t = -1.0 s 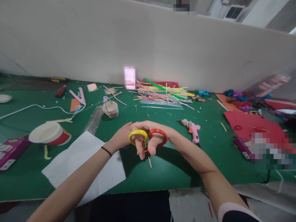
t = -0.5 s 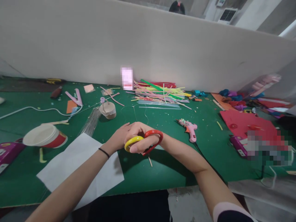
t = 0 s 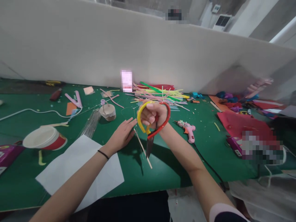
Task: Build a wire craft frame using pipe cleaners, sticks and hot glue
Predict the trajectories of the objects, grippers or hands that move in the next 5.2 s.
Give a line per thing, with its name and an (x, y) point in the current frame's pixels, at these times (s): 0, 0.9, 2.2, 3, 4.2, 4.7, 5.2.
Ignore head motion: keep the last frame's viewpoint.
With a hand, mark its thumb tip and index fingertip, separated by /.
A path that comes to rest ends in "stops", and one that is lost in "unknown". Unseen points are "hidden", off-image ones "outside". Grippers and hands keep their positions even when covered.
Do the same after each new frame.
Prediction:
scissors with red and yellow handles: (151, 133) (169, 106) (172, 106) (165, 108) hidden (132, 128) (141, 128)
thin wooden stick: (143, 149) (136, 127) (149, 124) (137, 127) hidden (124, 109) (126, 105)
left hand: (135, 132)/(139, 124) (135, 135)/(139, 124) (148, 130)/(153, 125) (150, 127)/(147, 109) unknown
right hand: (147, 105)/(155, 115) (199, 78)/(191, 95) (208, 79)/(190, 99) (208, 79)/(187, 98) (147, 131)/(147, 122) (128, 132)/(132, 130) (135, 128)/(139, 133)

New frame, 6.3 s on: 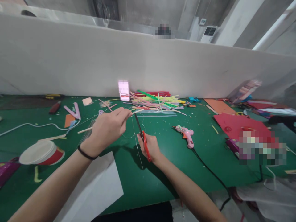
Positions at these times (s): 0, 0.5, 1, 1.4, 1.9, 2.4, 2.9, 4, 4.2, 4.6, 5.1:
thin wooden stick: (110, 121) (114, 116) (116, 116) (113, 115) (117, 116) (114, 117) (114, 118) (117, 121) (118, 119) (117, 121) (112, 119)
left hand: (129, 116)/(129, 116) (130, 114)/(128, 121) (133, 113)/(130, 119) (129, 112)/(129, 114) (130, 114)/(130, 118) (130, 113)/(129, 116) (128, 115)/(130, 117) (130, 115)/(130, 114) (132, 113)/(132, 116) (133, 115)/(129, 123) (131, 114)/(127, 118)

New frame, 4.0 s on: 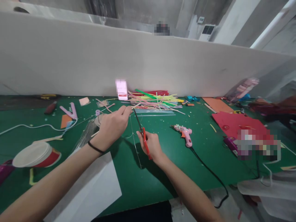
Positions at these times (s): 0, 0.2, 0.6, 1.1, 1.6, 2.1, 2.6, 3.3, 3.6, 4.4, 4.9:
scissors with red and yellow handles: (143, 133) (143, 133) (144, 134) (143, 133) (142, 134) (143, 133) (148, 128) stops
thin wooden stick: (114, 121) (115, 119) (114, 121) (109, 120) (113, 128) (114, 126) (113, 130) (88, 144) (93, 139) (102, 136) (118, 147)
short wooden stick offcut: hidden hidden hidden hidden hidden hidden hidden hidden hidden (143, 127) (148, 119)
left hand: (127, 114)/(127, 114) (129, 113)/(129, 115) (130, 115)/(127, 123) (128, 114)/(125, 118) (129, 118)/(126, 127) (127, 119)/(129, 127) (128, 130)/(134, 128) (115, 147)/(121, 153) (117, 141)/(123, 149) (126, 133)/(127, 137) (138, 152)/(131, 156)
right hand: (136, 134)/(142, 143) (138, 133)/(142, 142) (140, 135)/(143, 141) (138, 135)/(143, 143) (138, 135)/(143, 141) (135, 140)/(142, 136) (149, 127)/(150, 125) (134, 134)/(135, 155) (136, 129)/(135, 151) (142, 126)/(143, 129) (144, 125)/(143, 123)

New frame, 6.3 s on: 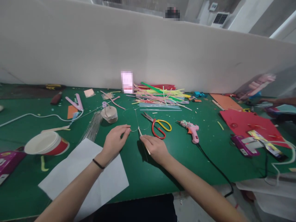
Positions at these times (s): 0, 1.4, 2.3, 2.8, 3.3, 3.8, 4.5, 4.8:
thin wooden stick: (144, 141) (142, 143) (141, 144) (147, 138) (111, 97) (118, 102) (115, 101) (110, 98)
left hand: (130, 130)/(131, 132) (136, 136)/(138, 128) (138, 135)/(139, 128) (145, 147)/(152, 137) (137, 103)/(148, 99) (139, 109)/(145, 106) (140, 110)/(150, 108) (139, 101)/(143, 98)
right hand: (145, 143)/(140, 139) (139, 137)/(142, 141) (139, 140)/(142, 141) (140, 130)/(146, 139) (155, 95)/(151, 93) (154, 105)/(150, 105) (156, 102)/(151, 104) (156, 124)/(157, 118)

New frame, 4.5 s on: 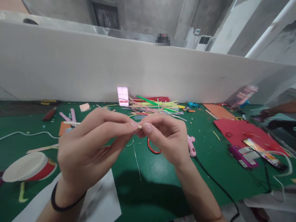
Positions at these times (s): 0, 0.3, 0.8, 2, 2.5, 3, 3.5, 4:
scissors with red and yellow handles: (151, 145) (150, 135) (151, 135) (139, 114) (140, 114) (150, 111) (155, 108) (143, 105)
thin wooden stick: (104, 125) (101, 120) (102, 116) (113, 122) (117, 121) (128, 117) (135, 120) hidden
left hand: (131, 131)/(139, 130) (130, 120)/(135, 118) (128, 114)/(130, 113) (136, 115)/(130, 125) (137, 114)/(131, 123) (139, 111)/(135, 122) (143, 114)/(143, 123) (137, 115)/(137, 119)
right hand: (144, 124)/(141, 125) (152, 138)/(153, 131) (149, 137)/(150, 135) (146, 119)/(147, 124) (142, 113)/(141, 123) (154, 107)/(153, 117) (158, 104)/(155, 114) (141, 115)/(148, 109)

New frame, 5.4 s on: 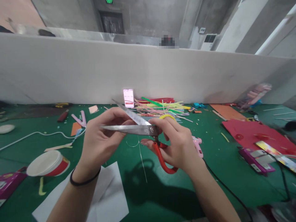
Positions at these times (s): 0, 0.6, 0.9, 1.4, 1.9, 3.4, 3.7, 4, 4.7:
scissors with red and yellow handles: (153, 131) (155, 128) (153, 128) (153, 129) (153, 129) (152, 128) (154, 122) (157, 125) (153, 131)
left hand: (133, 122)/(133, 120) (132, 120)/(136, 123) (132, 123)/(135, 124) (129, 125)/(134, 126) (131, 125)/(137, 127) (133, 124)/(136, 127) (133, 121)/(137, 126) (132, 122)/(136, 125) (128, 123)/(133, 131)
right hand: (145, 141)/(148, 125) (148, 137)/(151, 122) (146, 138)/(150, 124) (143, 140)/(151, 123) (148, 135)/(151, 126) (140, 138)/(151, 126) (140, 136)/(153, 123) (140, 154)/(155, 123) (138, 155)/(152, 123)

